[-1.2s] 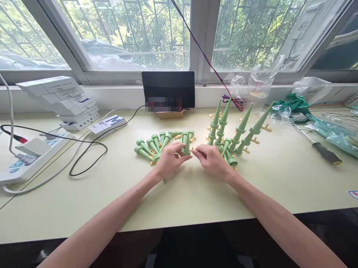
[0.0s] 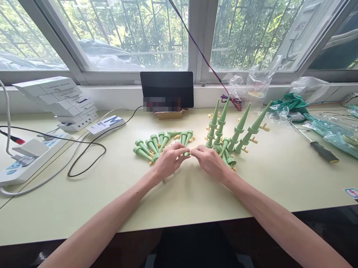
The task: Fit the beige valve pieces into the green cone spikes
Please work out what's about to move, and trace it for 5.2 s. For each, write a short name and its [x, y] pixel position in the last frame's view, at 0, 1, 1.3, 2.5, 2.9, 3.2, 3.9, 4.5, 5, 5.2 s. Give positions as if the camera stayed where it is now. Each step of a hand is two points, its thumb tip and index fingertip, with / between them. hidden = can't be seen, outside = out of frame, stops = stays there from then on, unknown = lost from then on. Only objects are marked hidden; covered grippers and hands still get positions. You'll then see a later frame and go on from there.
green cone spike: [186, 153] [185, 151] [186, 153] [184, 164] stops
small beige valve piece: [190, 153] [190, 153] [191, 154] [194, 149] [194, 149] [194, 149] [192, 145] [191, 141] [190, 148] [189, 149]
left hand: [189, 156]/[192, 152] [190, 156]/[188, 157] [190, 156]/[188, 149] [183, 149]/[182, 149] [180, 150]/[182, 151] [180, 150]/[183, 151] [181, 151]/[185, 152] [185, 150]/[187, 151] [191, 154]/[189, 155] [189, 151]/[189, 154]
right hand: [197, 154]/[192, 159] [193, 154]/[193, 160] [194, 149]/[196, 159] [198, 148]/[197, 154] [198, 148]/[196, 153] [199, 149]/[194, 146] [197, 149]/[196, 154] [195, 143]/[192, 143] [190, 145]/[190, 150] [190, 145]/[191, 149]

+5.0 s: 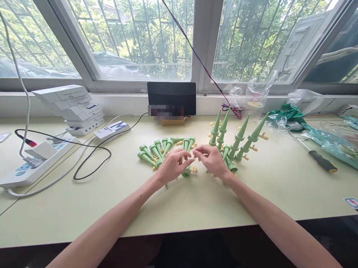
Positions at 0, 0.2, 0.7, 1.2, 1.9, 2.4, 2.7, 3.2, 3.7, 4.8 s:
green cone spike: [186, 170] [186, 170] [186, 170] [186, 170] [188, 166] [189, 165] [189, 163] [184, 148] [181, 147] [184, 147]
small beige valve piece: [194, 154] [192, 155] [191, 151] [194, 149] [196, 147] [196, 147] [196, 146] [196, 146] [192, 151] [192, 151]
left hand: [194, 159]/[192, 161] [192, 156]/[192, 160] [191, 153]/[191, 155] [190, 154]/[189, 157] [193, 168]/[192, 166] [191, 169]/[195, 170] [192, 165]/[195, 166] [186, 148]/[183, 142] [184, 147]/[181, 142] [192, 154]/[190, 153]
right hand: [194, 151]/[193, 156] [193, 151]/[194, 155] [193, 152]/[193, 153] [195, 149]/[195, 151] [198, 145]/[198, 151] [198, 146]/[198, 151] [198, 146]/[198, 151] [197, 147]/[197, 149] [194, 152]/[194, 153] [194, 152]/[194, 153]

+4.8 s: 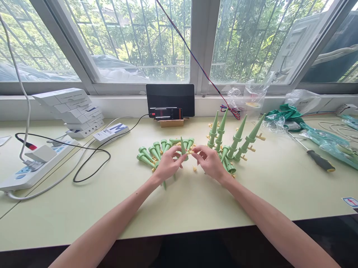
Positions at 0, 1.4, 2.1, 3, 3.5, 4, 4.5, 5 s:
right hand: [193, 153]/[192, 154] [192, 152]/[196, 162] [192, 154]/[192, 155] [193, 152]/[193, 156] [193, 152]/[194, 159] stops

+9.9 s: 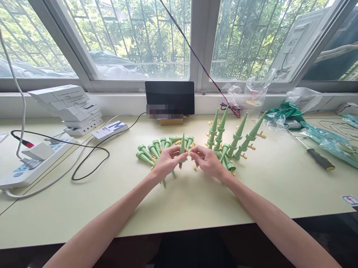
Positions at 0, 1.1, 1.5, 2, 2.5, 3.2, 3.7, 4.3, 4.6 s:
green cone spike: [182, 148] [184, 149] [184, 149] [184, 150] [184, 150] [183, 152] [188, 157] [200, 151] [202, 155]
right hand: [190, 153]/[192, 158] [191, 154]/[192, 161] [191, 154]/[193, 161] [191, 154]/[193, 161] [192, 154]/[193, 161] [193, 149]/[194, 147] [194, 148]/[196, 151] [204, 142]/[202, 147] [204, 143]/[203, 148]

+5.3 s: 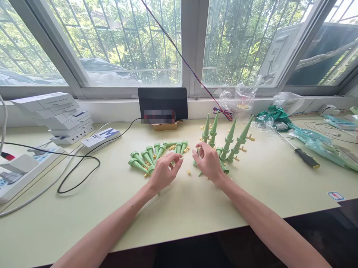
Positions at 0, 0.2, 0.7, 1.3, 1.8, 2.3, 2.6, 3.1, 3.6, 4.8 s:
green cone spike: [225, 169] [225, 169] [225, 169] [223, 165] [223, 165] [210, 170] [196, 175] [182, 172] [172, 160] [177, 169]
left hand: [183, 160]/[184, 161] [182, 160]/[184, 160] [182, 163]/[183, 167] [184, 166]/[186, 170] [185, 167]/[186, 172] [186, 167]/[187, 172] [190, 167]/[190, 175] [186, 159]/[180, 168] [175, 150]/[172, 160] [183, 157]/[178, 165]
right hand: [195, 151]/[195, 149] [196, 150]/[197, 147] [180, 175]/[184, 183] [222, 164]/[220, 163] [221, 165]/[221, 160] [227, 164]/[228, 163] [204, 176]/[202, 171] [186, 173]/[185, 168] [200, 171]/[197, 168] [208, 171]/[204, 166]

